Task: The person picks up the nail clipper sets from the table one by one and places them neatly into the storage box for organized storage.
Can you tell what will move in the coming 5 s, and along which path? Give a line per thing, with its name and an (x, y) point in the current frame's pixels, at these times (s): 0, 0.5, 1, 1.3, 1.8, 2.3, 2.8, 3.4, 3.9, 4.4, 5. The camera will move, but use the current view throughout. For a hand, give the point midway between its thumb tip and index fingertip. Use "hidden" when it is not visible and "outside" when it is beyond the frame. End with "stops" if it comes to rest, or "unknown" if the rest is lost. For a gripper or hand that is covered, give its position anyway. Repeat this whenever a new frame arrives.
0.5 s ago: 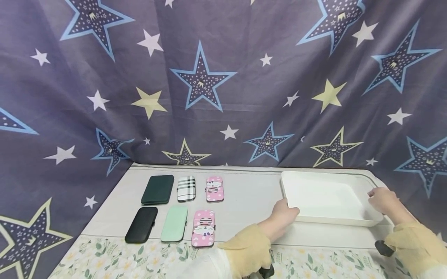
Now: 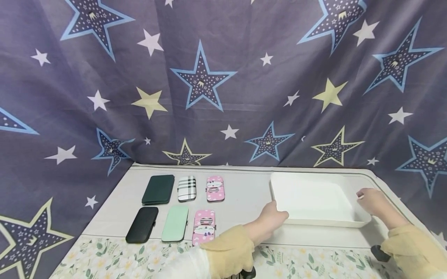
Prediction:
white storage tray: (318, 199) (308, 201) (298, 205) (290, 207) (280, 211) (273, 215) stops
left hand: (280, 207) (271, 210) (261, 215) (251, 218) (236, 223) (228, 228) (222, 228) (216, 220) (207, 218) (203, 216) (201, 214)

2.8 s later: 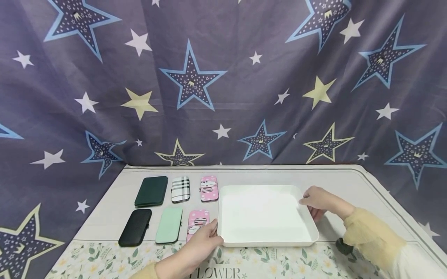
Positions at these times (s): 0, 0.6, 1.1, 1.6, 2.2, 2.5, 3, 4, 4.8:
pink cartoon nail clipper case: (198, 227) (198, 227) (198, 227) (198, 228) (198, 229) (201, 224) (206, 205) (277, 192) (291, 206)
left hand: (216, 228) (209, 220) (201, 218) (197, 216) (195, 214) (196, 210) (202, 192) (267, 182) (282, 195)

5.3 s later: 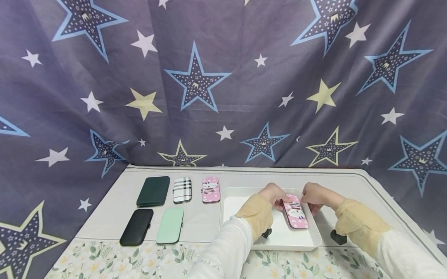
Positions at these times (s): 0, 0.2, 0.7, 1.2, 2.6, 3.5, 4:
left hand: (283, 200) (282, 201) (278, 201) (275, 201) (213, 168) (208, 180) (211, 181)

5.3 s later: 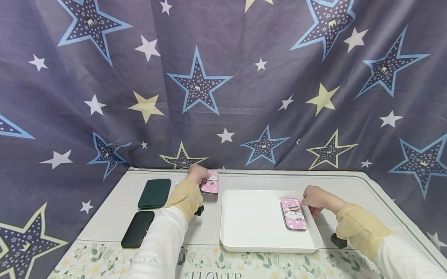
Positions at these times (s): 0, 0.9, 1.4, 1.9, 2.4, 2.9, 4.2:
pink cartoon nail clipper case: (210, 182) (235, 172) (259, 189) (272, 205) (275, 213) stops
left hand: (200, 173) (227, 165) (249, 181) (262, 196) (263, 203) (264, 204) (259, 202)

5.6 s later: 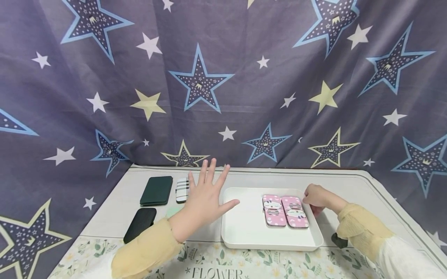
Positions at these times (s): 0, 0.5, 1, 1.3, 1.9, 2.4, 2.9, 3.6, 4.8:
mint green nail clipper case: (172, 213) (172, 213) (172, 213) (172, 213) (172, 213) (174, 223) (175, 223) (185, 214) (234, 194)

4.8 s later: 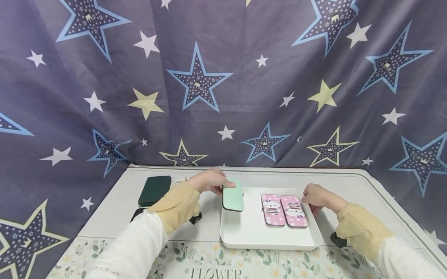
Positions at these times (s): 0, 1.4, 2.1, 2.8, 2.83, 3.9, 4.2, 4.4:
mint green nail clipper case: (233, 195) (252, 207) stops
left hand: (227, 185) (242, 198) (239, 199) (240, 199) (240, 199) (236, 184) (229, 174) (221, 172)

